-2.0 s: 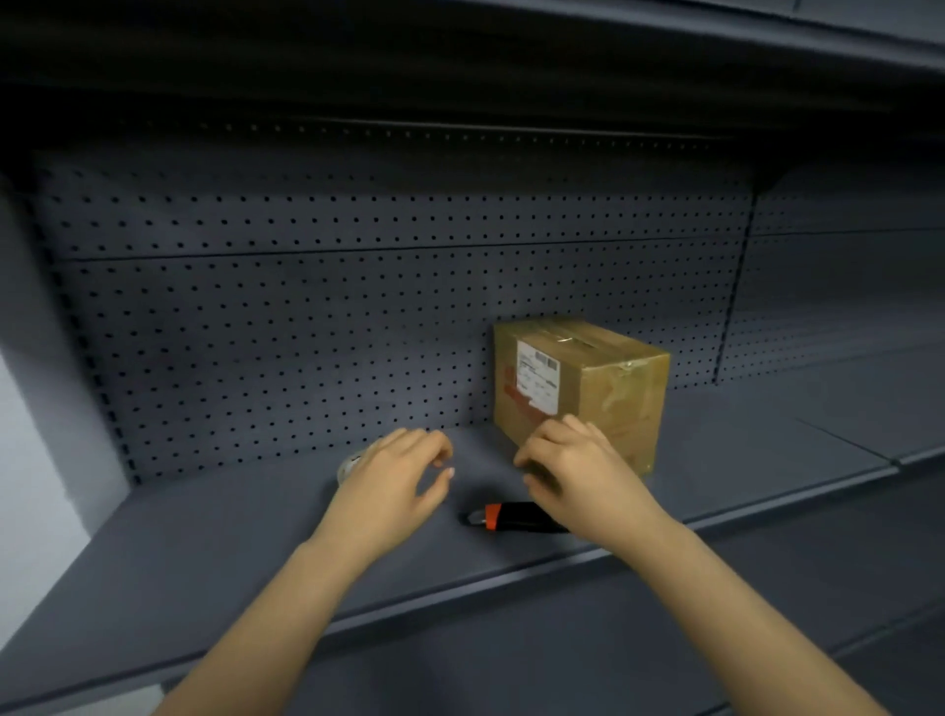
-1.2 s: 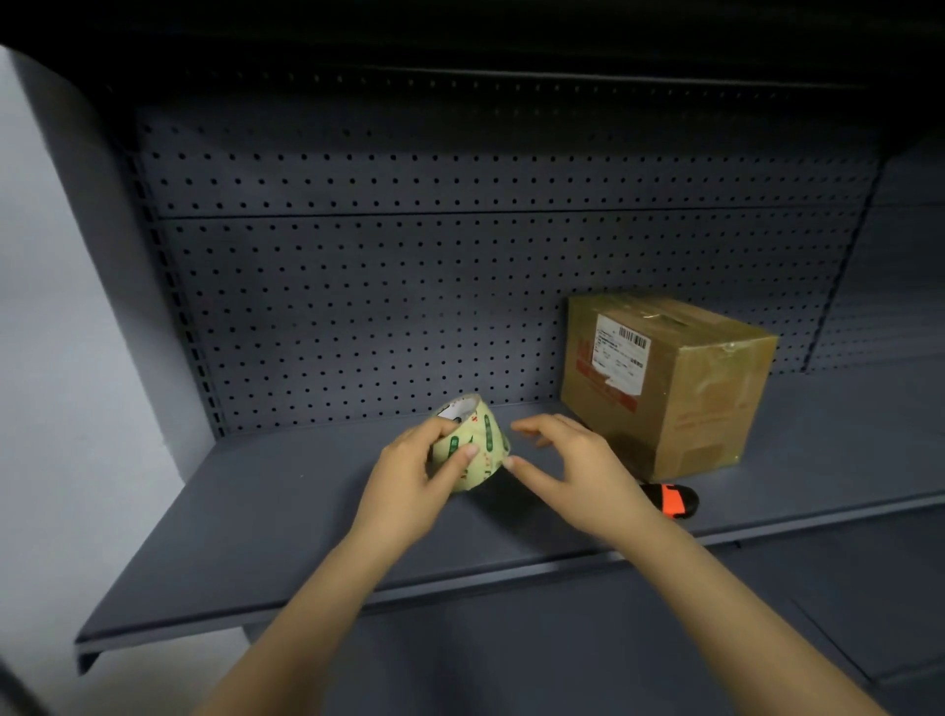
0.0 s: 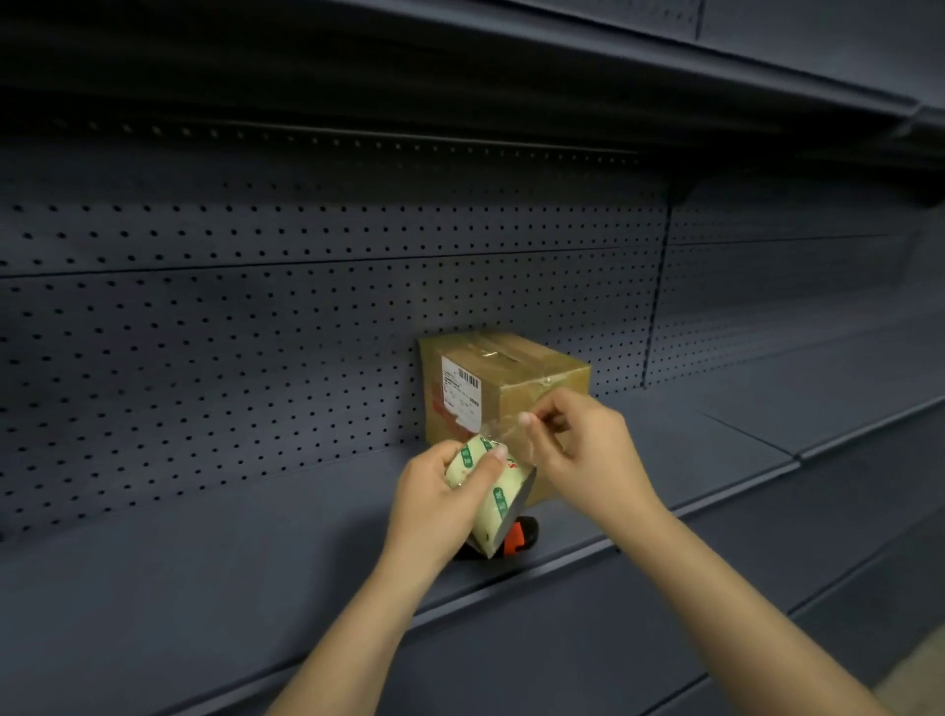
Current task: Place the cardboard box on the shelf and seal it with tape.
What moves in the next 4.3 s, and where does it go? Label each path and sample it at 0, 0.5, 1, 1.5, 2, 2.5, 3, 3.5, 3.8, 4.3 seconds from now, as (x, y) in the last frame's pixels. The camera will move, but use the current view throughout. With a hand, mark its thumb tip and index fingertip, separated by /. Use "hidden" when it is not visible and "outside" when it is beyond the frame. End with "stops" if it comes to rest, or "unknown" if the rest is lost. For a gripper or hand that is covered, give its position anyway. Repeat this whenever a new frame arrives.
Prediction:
roll of clear tape with green print: (492, 493) (573, 455) (574, 439) (571, 440) (566, 439) (565, 438) (570, 435) (573, 435) (570, 437) (562, 462)
left hand: (505, 445)/(487, 481) (552, 405)/(551, 441) (545, 390)/(541, 427) (540, 399)/(548, 424) (532, 394)/(540, 423) (536, 394)/(535, 427) (541, 388)/(537, 429) (558, 410)/(553, 426) (552, 404)/(547, 425) (542, 423)/(539, 456)
right hand: (525, 413)/(534, 429) (543, 357)/(543, 363) (513, 350)/(517, 357) (510, 351)/(516, 359) (507, 347)/(511, 357) (496, 367)/(509, 359) (514, 351)/(512, 348) (513, 390)/(488, 384) (512, 389)/(488, 382) (508, 392)/(497, 385)

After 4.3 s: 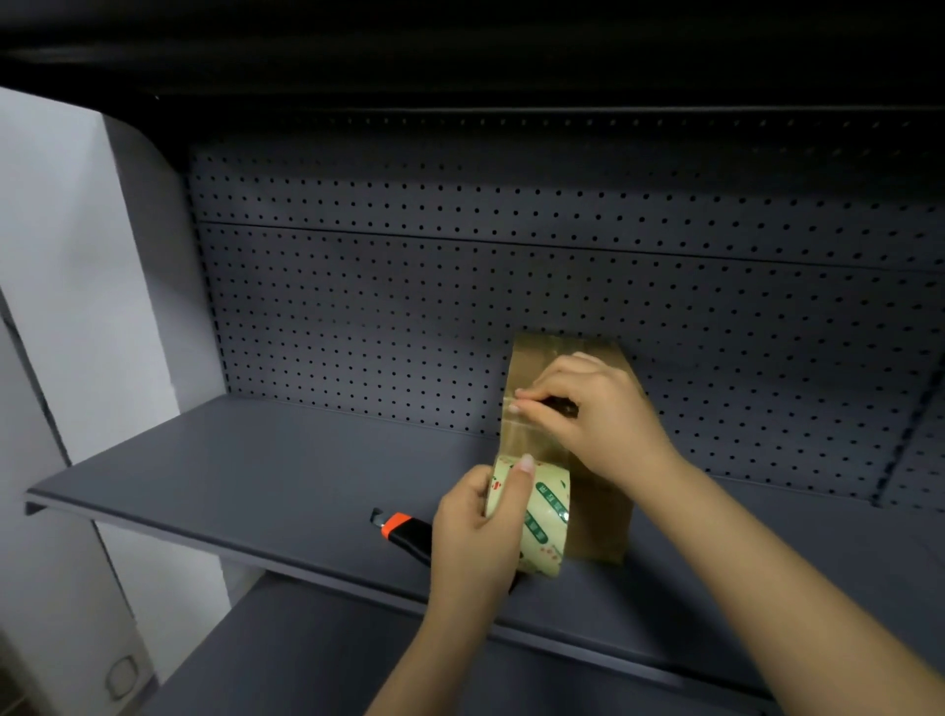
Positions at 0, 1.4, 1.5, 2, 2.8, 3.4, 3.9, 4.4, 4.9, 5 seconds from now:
roll of clear tape with green print: (532, 515) (474, 521) (474, 521) (474, 521) (474, 521) (530, 514) stops
black and orange utility knife: (418, 539) (418, 539) (418, 539) (419, 537) (544, 444) (606, 439) (567, 450) (598, 457) (658, 550) (650, 582)
left hand: (531, 458)/(530, 499) (408, 452)/(388, 461) (373, 460)/(356, 468) (313, 494)/(300, 498) (421, 468)/(416, 468) (524, 451)/(509, 445) (519, 451)/(511, 447) (515, 448)/(510, 444) (524, 448)/(510, 447) (535, 444)/(511, 446)
right hand: (509, 407)/(515, 398) (476, 431)/(472, 428) (449, 464)/(441, 462) (426, 544)/(437, 538) (529, 451)/(565, 436) (589, 441)/(616, 451) (559, 456)/(567, 428) (589, 457)/(591, 426) (669, 559)/(674, 552) (662, 598)/(655, 579)

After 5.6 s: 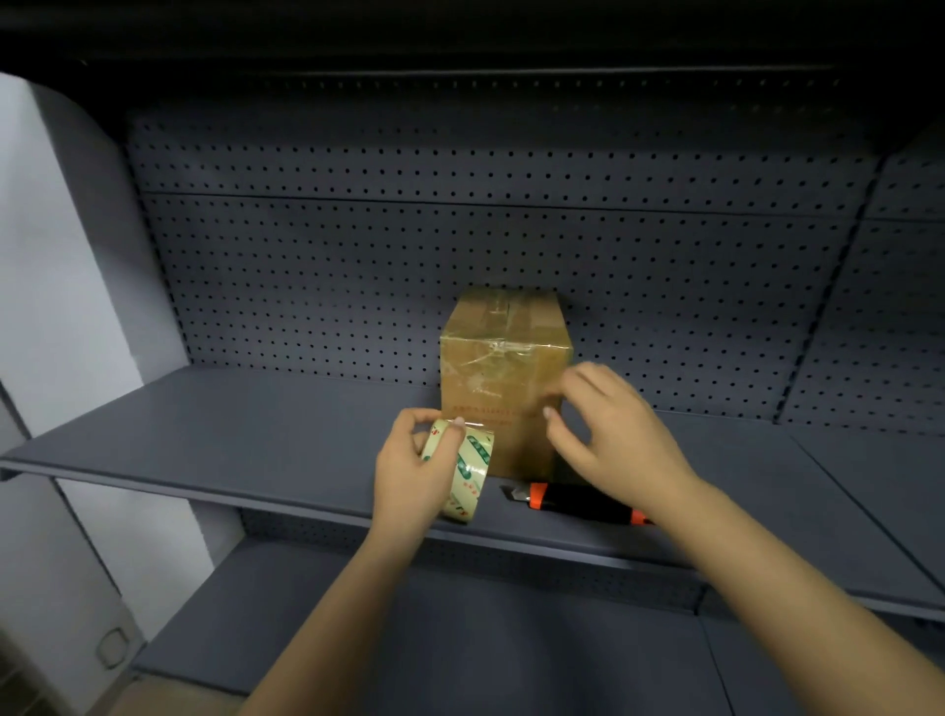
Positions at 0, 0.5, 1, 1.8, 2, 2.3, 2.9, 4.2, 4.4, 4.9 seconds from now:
roll of clear tape with green print: (459, 469) (420, 461) (421, 455) (366, 390) (365, 383) (369, 351) (395, 346) (405, 357) (411, 365) (415, 379)
left hand: (455, 415)/(447, 418) (411, 412)/(406, 409) (413, 406)/(407, 402) (364, 371)/(355, 383) (364, 364)/(338, 386) (365, 310)/(334, 344) (416, 303)/(372, 326) (434, 321)/(395, 334) (436, 324)/(405, 340) (438, 339)/(405, 358)
right hand: (549, 410)/(550, 402) (464, 364)/(471, 349) (455, 367)/(463, 344) (392, 349)/(398, 359) (387, 343)/(393, 355) (401, 277)/(405, 298) (460, 268)/(466, 284) (470, 302)/(518, 279) (469, 310)/(510, 279) (479, 322)/(465, 305)

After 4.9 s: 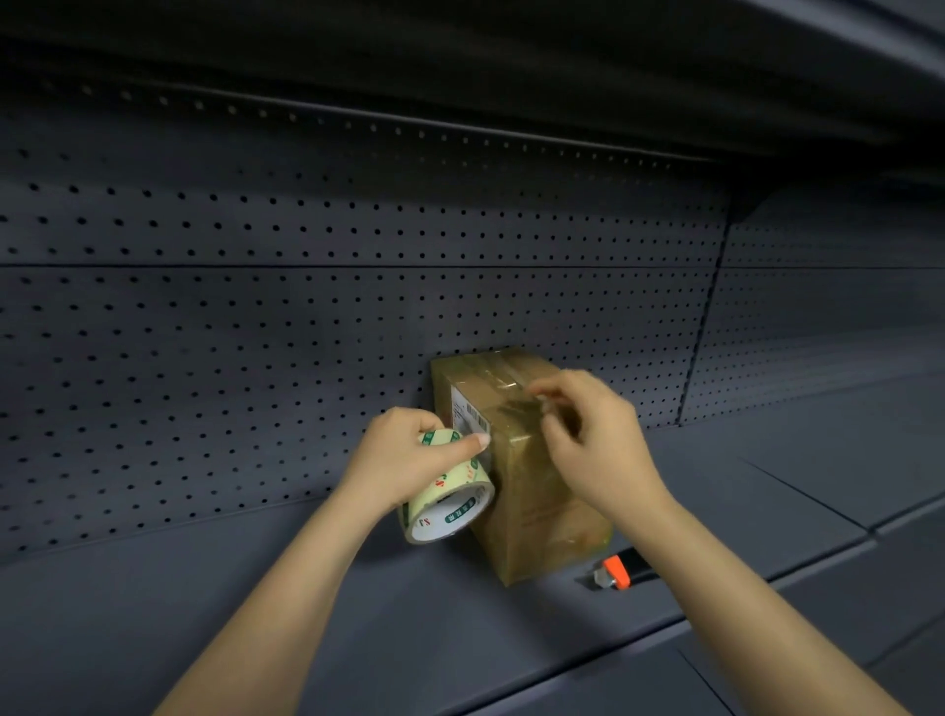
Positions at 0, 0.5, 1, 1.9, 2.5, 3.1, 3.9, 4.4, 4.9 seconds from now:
roll of clear tape with green print: (444, 487) (494, 503) (525, 533) (526, 552) (525, 552) (551, 550) stops
black and orange utility knife: (632, 567) (632, 567) (632, 567) (632, 567) (632, 567) (632, 567) (665, 582) (673, 532) (615, 501)
left hand: (487, 435)/(434, 465) (504, 442)/(468, 483) (537, 481)/(517, 468) (520, 468)/(520, 480) (525, 472)/(521, 477) (543, 476)/(537, 478) (546, 477)/(541, 476) (549, 478)/(545, 475) (529, 469)/(542, 478)
right hand: (550, 409)/(527, 392) (573, 405)/(535, 417) (555, 441)/(556, 422) (558, 446)/(566, 424) (552, 464)/(567, 436) (619, 472)/(627, 434) (671, 589)/(643, 548) (678, 545)/(663, 497) (601, 506)/(621, 497)

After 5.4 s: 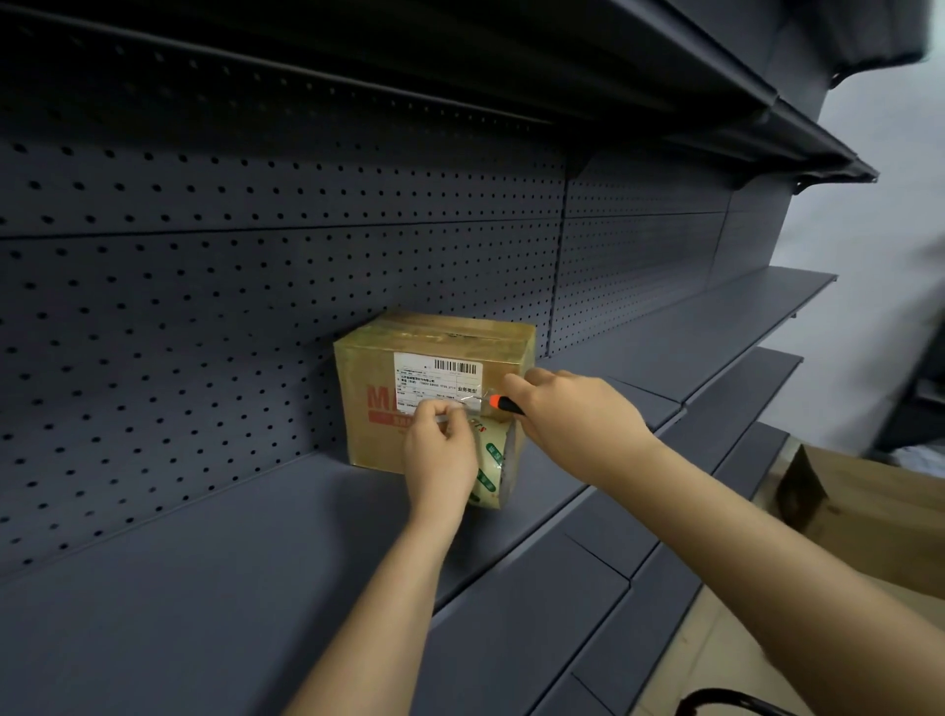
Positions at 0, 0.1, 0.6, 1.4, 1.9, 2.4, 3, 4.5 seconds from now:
roll of clear tape with green print: (486, 461) (485, 460) (487, 459) (494, 457) (497, 457) (493, 459) (475, 480) (491, 493)
black and orange utility knife: (512, 404) (519, 405) (589, 419) (552, 412) (565, 464) stops
left hand: (452, 405)/(460, 410) (451, 405)/(461, 410) (456, 408)/(466, 409) (458, 404)/(471, 406) (463, 400)/(474, 404) (460, 406)/(471, 409) (439, 422)/(455, 425) (479, 450)/(470, 455)
right hand: (529, 404)/(516, 390) (537, 404)/(522, 387) (587, 413)/(602, 411) (559, 435)/(566, 415) (554, 388)/(558, 384) (491, 375)/(483, 353) (489, 385)/(487, 354) (521, 434)/(526, 452)

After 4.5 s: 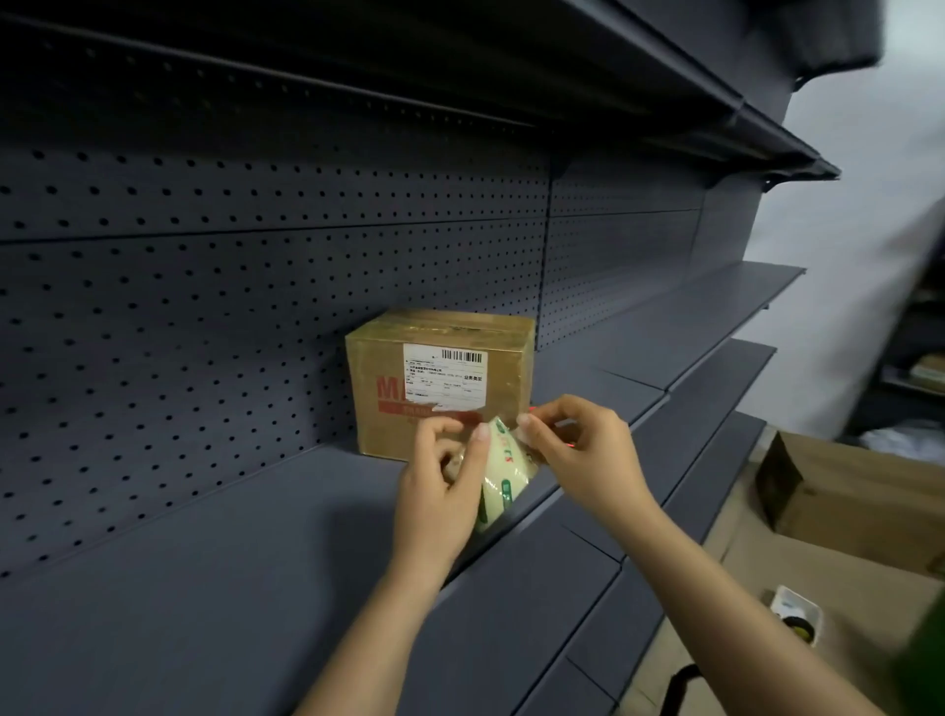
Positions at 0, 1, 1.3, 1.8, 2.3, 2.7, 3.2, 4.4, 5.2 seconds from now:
roll of clear tape with green print: (495, 469) (485, 383) (492, 381) (490, 397) (483, 391) (475, 386) (465, 386) (453, 379) (473, 397)
left hand: (483, 429)/(474, 436) (504, 383)/(484, 371) (506, 382)/(498, 387) (502, 394)/(490, 396) (494, 384)/(482, 388) (484, 385)/(475, 388) (476, 383)/(465, 387) (466, 378)/(453, 388) (500, 391)/(461, 391)
right hand: (520, 415)/(526, 431) (551, 366)/(549, 366) (540, 364)/(536, 365) (540, 366)/(538, 367) (531, 363)/(533, 364) (533, 352)/(549, 366) (509, 348)/(494, 334) (521, 350)/(504, 349) (498, 370)/(506, 358)

